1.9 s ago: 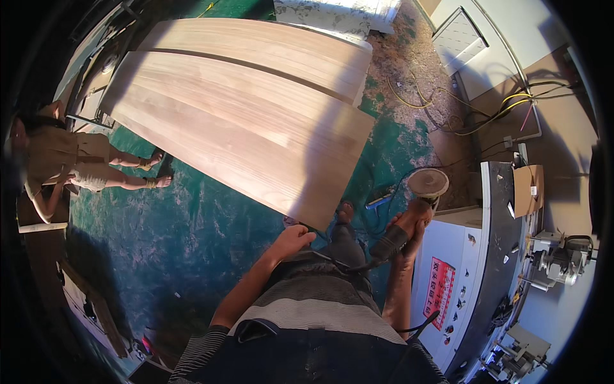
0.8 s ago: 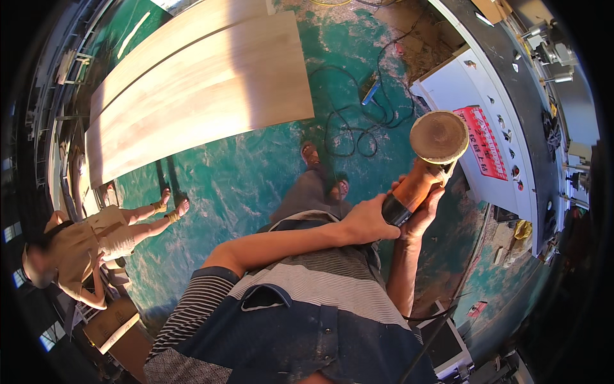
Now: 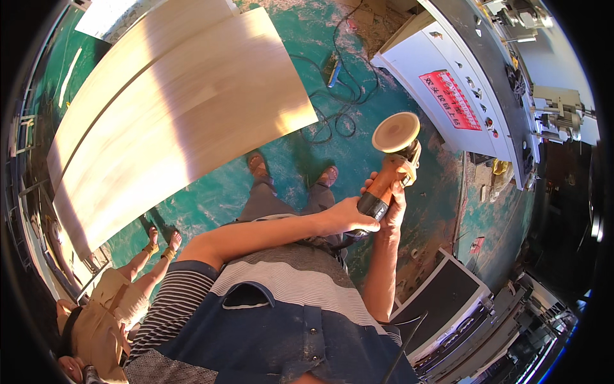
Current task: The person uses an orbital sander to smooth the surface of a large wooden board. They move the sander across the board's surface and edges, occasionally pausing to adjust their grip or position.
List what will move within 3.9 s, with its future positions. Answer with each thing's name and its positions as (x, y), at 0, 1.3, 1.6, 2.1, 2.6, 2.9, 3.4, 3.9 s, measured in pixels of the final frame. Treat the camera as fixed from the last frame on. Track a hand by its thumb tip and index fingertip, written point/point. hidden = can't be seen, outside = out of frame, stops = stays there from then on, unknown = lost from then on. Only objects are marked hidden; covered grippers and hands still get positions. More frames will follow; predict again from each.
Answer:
orange and black corded sander: (390, 175) (351, 157) (347, 158) (337, 163) (350, 157) (355, 143) (353, 150) (338, 162)
right hand: (398, 183)/(377, 174) (350, 152)/(343, 158) (347, 153)/(337, 161) (340, 158)/(327, 162) (350, 151)/(342, 158) (354, 138)/(350, 147) (353, 146)/(347, 153) (340, 156)/(328, 161)

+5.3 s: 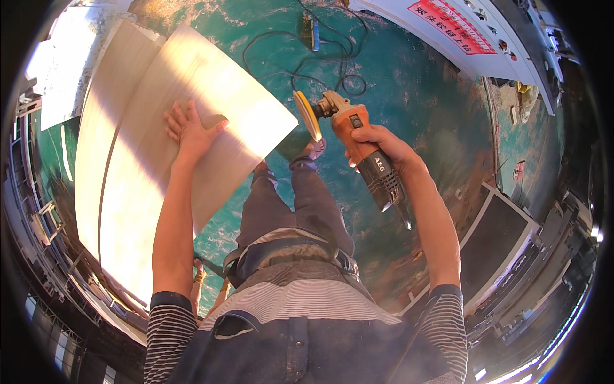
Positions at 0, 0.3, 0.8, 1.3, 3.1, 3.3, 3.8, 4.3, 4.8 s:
orange and black corded sander: (356, 135) (351, 130) (350, 143) (342, 152) (351, 142) (350, 144) (341, 150) (333, 149) (353, 192)
left hand: (226, 125)/(189, 102) (228, 123)/(191, 101) (231, 116)/(194, 93) (240, 110)/(203, 85) (233, 115)/(197, 90) (238, 111)/(201, 85) (248, 104)/(211, 79) (243, 94)/(206, 71) (247, 95)/(234, 65)
right hand: (355, 132)/(349, 140) (349, 129)/(346, 138) (348, 138)/(343, 143) (344, 144)/(332, 153) (348, 139)/(343, 142) (348, 139)/(341, 145) (343, 143)/(330, 150) (341, 142)/(321, 148) (364, 190)/(347, 188)

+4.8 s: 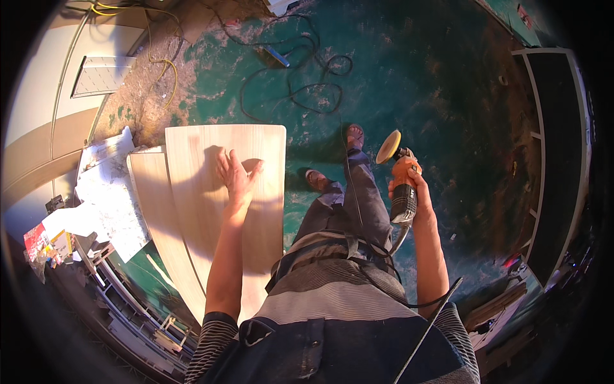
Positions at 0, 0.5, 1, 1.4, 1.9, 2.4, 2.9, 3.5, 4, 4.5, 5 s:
orange and black corded sander: (404, 176) (403, 179) (407, 212) (391, 234) (372, 243) (367, 233) (366, 233) (368, 234) (369, 227) stops
left hand: (262, 163)/(233, 149) (258, 107)/(255, 104) (225, 120)/(213, 109) (270, 97)/(257, 82) (258, 64)/(256, 67) (216, 91)/(205, 88) (218, 120)/(205, 117) (224, 124)/(210, 121) stops
right hand: (411, 168)/(397, 174) (413, 172)/(397, 174) (420, 214)/(410, 205) (403, 241)/(396, 229) (383, 247)/(375, 235) (378, 235)/(364, 225) (378, 232)/(363, 226) (377, 229)/(362, 223) (379, 227)/(365, 222) stops

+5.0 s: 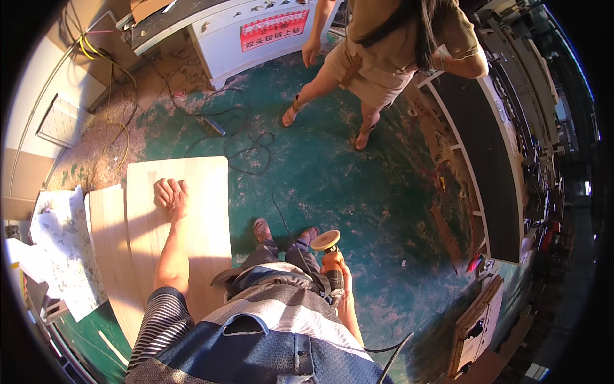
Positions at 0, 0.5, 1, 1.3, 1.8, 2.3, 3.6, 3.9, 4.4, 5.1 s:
orange and black corded sander: (332, 263) (358, 272) (365, 283) (363, 274) (356, 253) (355, 225) (361, 199) (362, 201) (364, 207) (320, 144)
left hand: (184, 183)/(172, 180) (190, 215)/(177, 210) (201, 281)/(184, 282) (201, 267)/(183, 267) (230, 178)/(209, 165) (228, 169)/(218, 167) (226, 315)/(226, 327) (215, 238)/(197, 247) (192, 170)/(164, 183) (172, 207)/(158, 223)
right hand: (343, 259)/(327, 259) (369, 266)/(353, 265) (376, 278)/(361, 278) (374, 271)/(358, 271) (367, 248)/(352, 253) (364, 218)/(350, 227) (367, 190)/(359, 206) (367, 194)/(359, 210) (371, 198)/(363, 215) (320, 136)/(322, 154)

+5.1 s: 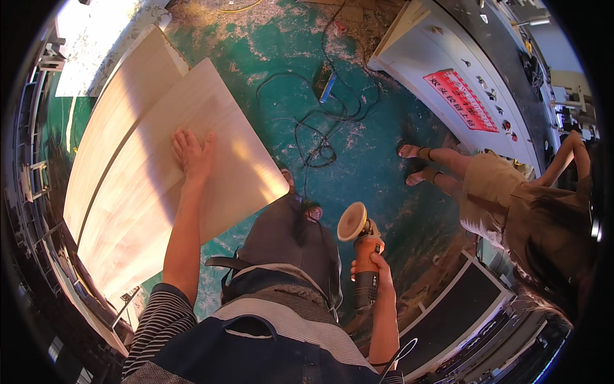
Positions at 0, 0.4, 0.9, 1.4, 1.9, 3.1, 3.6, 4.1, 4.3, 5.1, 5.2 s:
orange and black corded sander: (366, 252) (330, 107) (251, 58) (251, 64) (271, 97) (330, 194) (330, 219) (342, 241) (353, 257) (331, 263) (330, 255)
left hand: (214, 136)/(188, 128) (214, 146)/(182, 141) (216, 148)/(185, 146) (214, 147)/(184, 143) (213, 145)/(181, 141) (210, 140)/(179, 136) (211, 137)/(179, 129) (211, 150)/(186, 132) (277, 187)/(270, 158) (239, 136)/(228, 114) (242, 138)/(230, 118)
right hand: (374, 253)/(358, 257) (330, 97)/(324, 114) (242, 48)/(250, 66) (241, 57)/(253, 75) (260, 90)/(270, 107) (324, 187)/(325, 199) (327, 212)/(323, 222) (353, 237)/(333, 240) (365, 255)/(345, 253) (337, 261)/(321, 261) (336, 251)/(321, 252)

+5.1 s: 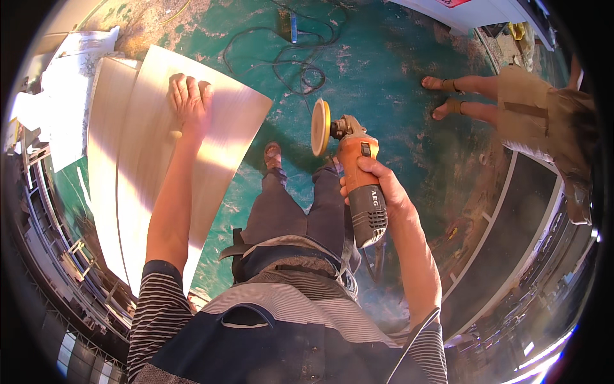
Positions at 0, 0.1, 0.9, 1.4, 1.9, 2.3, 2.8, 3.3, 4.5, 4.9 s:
orange and black corded sander: (359, 167) (352, 154) (325, 90) (324, 116) (318, 118) (315, 119) (330, 200) (368, 204) (335, 253) (336, 228)
left hand: (211, 88)/(193, 76) (214, 89)/(197, 78) (219, 87)/(201, 76) (228, 73)/(211, 64) (244, 56)/(225, 49) (238, 43)/(222, 36) (255, 24)/(252, 20) (152, 207)/(143, 209) (170, 287)/(180, 283) (167, 282)/(176, 281)
right hand: (364, 159)/(348, 171) (354, 144)/(342, 159) (317, 85)/(325, 101) (320, 104)/(316, 122) (322, 104)/(309, 118) (326, 108)/(306, 117) (343, 198)/(327, 196) (381, 198)/(365, 196) (348, 257)/(339, 247) (342, 223)/(334, 220)

